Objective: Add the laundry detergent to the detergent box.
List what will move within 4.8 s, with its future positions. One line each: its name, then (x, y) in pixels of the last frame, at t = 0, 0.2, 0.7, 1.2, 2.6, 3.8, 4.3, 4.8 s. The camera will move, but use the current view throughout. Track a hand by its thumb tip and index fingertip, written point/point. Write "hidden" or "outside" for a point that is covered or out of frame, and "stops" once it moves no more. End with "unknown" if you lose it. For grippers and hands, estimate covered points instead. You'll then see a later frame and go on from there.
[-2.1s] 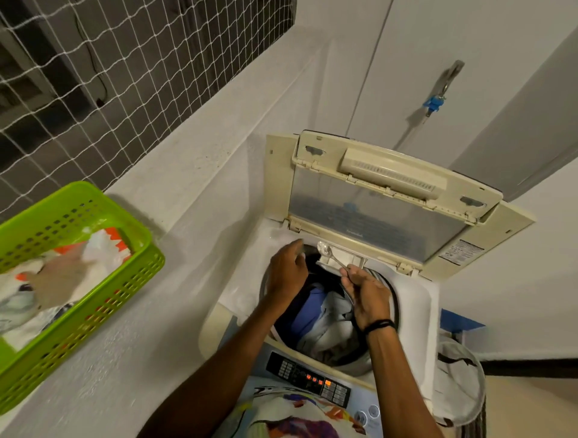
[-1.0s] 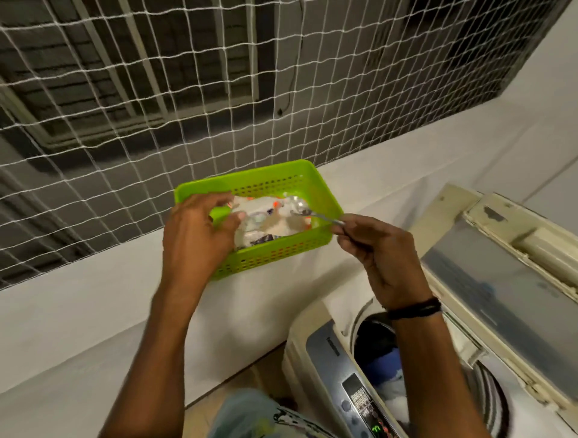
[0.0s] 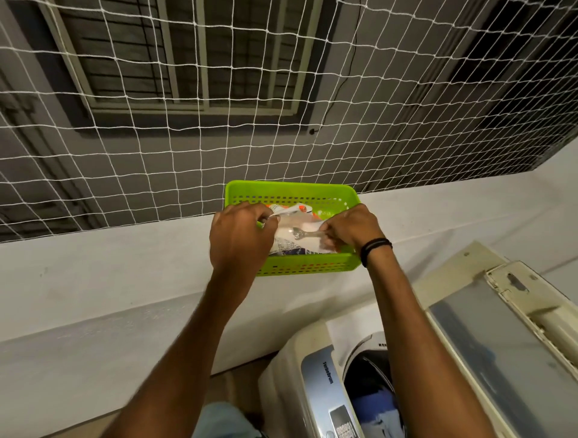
metal spoon: (312, 234) (315, 239) (316, 239) (328, 233) (488, 380) (471, 405) (434, 306) (341, 232)
white detergent drawer: (459, 395) (459, 395) (459, 395) (459, 395) (459, 395) (463, 392) (463, 386) (464, 375)
left hand: (273, 214)/(271, 217) (273, 212)/(272, 218) (277, 213)/(273, 218) (278, 215)/(275, 220) (441, 331)/(450, 322) (432, 375)/(437, 356) (419, 274)/(422, 257) (293, 218)/(290, 212)
right hand: (329, 228)/(322, 235) (335, 229)/(328, 233) (343, 233)/(336, 241) (354, 225)/(348, 228) (513, 414)/(502, 404) (481, 435)/(480, 423) (452, 337)/(452, 327) (360, 236)/(353, 229)

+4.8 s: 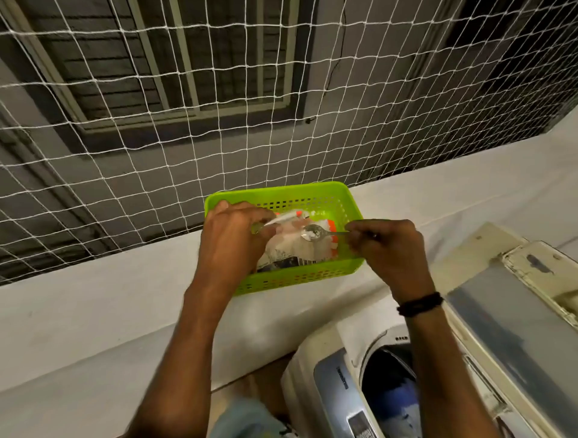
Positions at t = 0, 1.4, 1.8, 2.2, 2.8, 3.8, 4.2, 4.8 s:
metal spoon: (331, 233) (308, 241) (320, 231) (324, 231) (397, 268) (499, 399) (505, 403) (487, 341)
white and orange detergent packet: (291, 241) (287, 235) (289, 238) (291, 238) (317, 238) stops
left hand: (278, 225)/(274, 218) (269, 210)/(267, 208) (269, 211)/(268, 209) (272, 214)/(269, 211) (338, 228)/(336, 219) (455, 382)/(458, 365) (453, 380)/(457, 359) (458, 321)/(461, 299)
right hand: (353, 235)/(343, 228) (341, 236)/(327, 238) (354, 236)/(341, 231) (356, 236)/(345, 231) (441, 290)/(428, 279) (505, 427)/(500, 408) (513, 429)/(510, 413) (510, 382)/(505, 368)

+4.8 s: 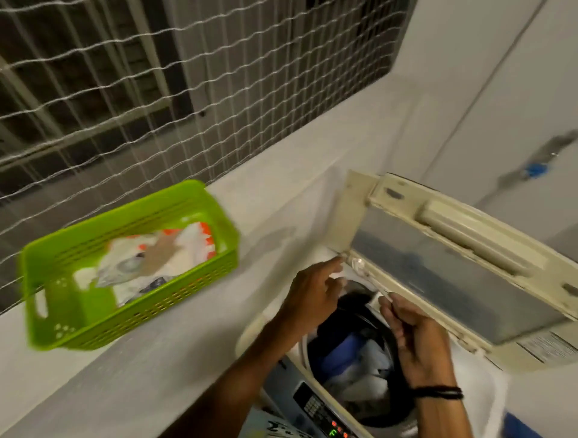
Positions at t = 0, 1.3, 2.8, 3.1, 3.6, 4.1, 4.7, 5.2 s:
metal spoon: (370, 278) hidden (275, 237) (382, 266) (409, 316) (408, 320) (371, 267) (210, 236)
white detergent drawer: (377, 305) (377, 305) (377, 305) (377, 305) (397, 310) stops
left hand: (337, 274)/(337, 252) (113, 245)/(111, 236) (179, 237)/(183, 228) (311, 261)/(315, 250) (371, 322)/(372, 303) (371, 324)/(371, 300) (316, 261)/(321, 252) (112, 270)/(116, 257)
right hand: (393, 306)/(388, 295) (183, 242)/(187, 245) (305, 247)/(291, 241) (410, 287)/(400, 276) (420, 325)/(417, 323) (419, 336)/(417, 323) (390, 291)/(385, 282) (200, 234)/(196, 234)

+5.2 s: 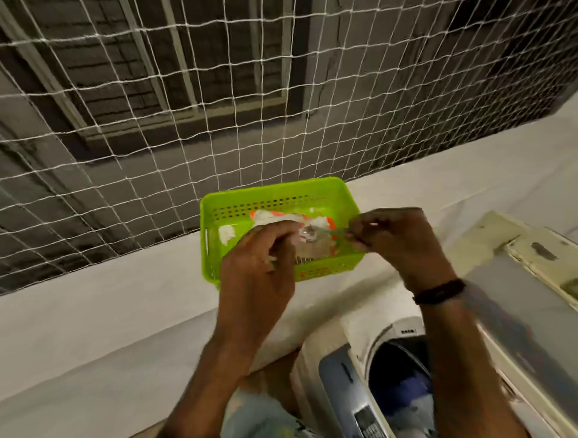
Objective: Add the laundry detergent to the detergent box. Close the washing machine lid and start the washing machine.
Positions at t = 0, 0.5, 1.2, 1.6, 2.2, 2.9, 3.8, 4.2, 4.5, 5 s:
metal spoon: (331, 233) (318, 249) stops
white detergent drawer: (506, 388) (506, 388) (506, 388) (506, 388) (498, 379) (500, 376) stops
left hand: (288, 238)/(296, 228) (277, 257)/(284, 247) (423, 386)/(425, 379) (466, 385)/(453, 386) (481, 380)/(472, 378) (488, 372)/(479, 371) (493, 369)/(485, 367) stops
right hand: (351, 230)/(347, 228) (343, 226)/(337, 219) (455, 410)/(452, 406) (492, 405)/(484, 411) (499, 398)/(498, 403) (505, 393)/(503, 406) (500, 388)/(494, 387) (506, 394)/(496, 388) stops

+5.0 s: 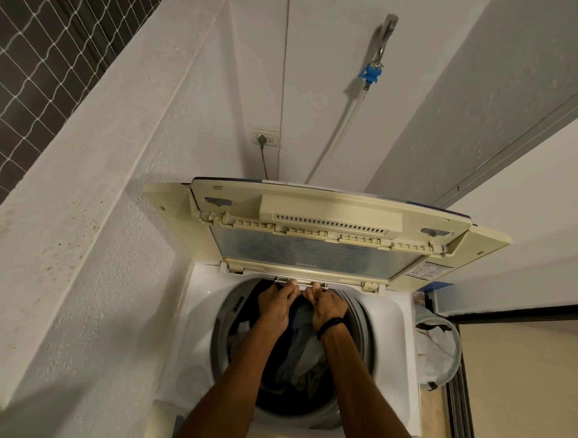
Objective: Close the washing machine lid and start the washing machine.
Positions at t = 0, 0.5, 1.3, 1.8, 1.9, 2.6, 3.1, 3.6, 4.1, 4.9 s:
folding washing machine lid: (323, 237) (323, 237) (323, 237) (323, 237) (323, 237) (323, 237) (320, 241) (315, 291) (292, 358) (296, 365)
left hand: (295, 284)/(293, 284) (295, 282)/(294, 283) (293, 281)/(293, 284) (296, 284)/(295, 291) (297, 282)/(296, 290) (269, 286)/(271, 282) (300, 188)/(287, 163) (299, 313)/(276, 296) outside/(255, 437) outside
right hand: (317, 290)/(312, 288) (318, 289)/(312, 286) (312, 287)/(313, 287) (313, 285)/(311, 287) (313, 286)/(311, 288) (323, 309)/(321, 315) (365, 205)/(380, 181) (330, 327)/(358, 313) outside outside

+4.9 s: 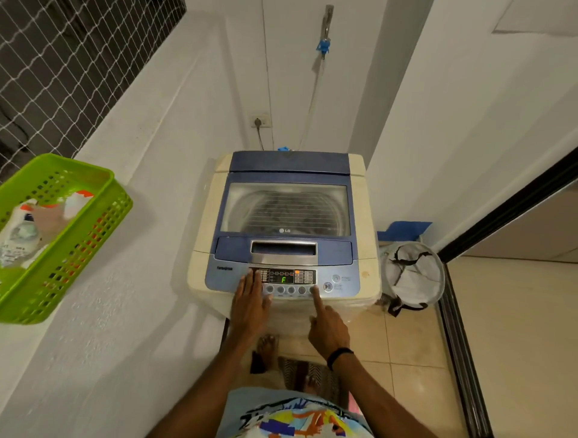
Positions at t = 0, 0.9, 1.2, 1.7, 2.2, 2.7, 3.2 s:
left hand: (269, 294)/(255, 271) (251, 310)/(239, 281) (250, 312)/(239, 281) (262, 307)/(248, 280) (268, 305)/(253, 279) (265, 304)/(247, 277) (257, 294)/(241, 270)
right hand: (315, 323)/(318, 287) (304, 309)/(313, 286) (308, 320)/(322, 288) (321, 318)/(336, 286) (321, 315)/(331, 283) (323, 314)/(332, 282) (319, 312)/(331, 278)

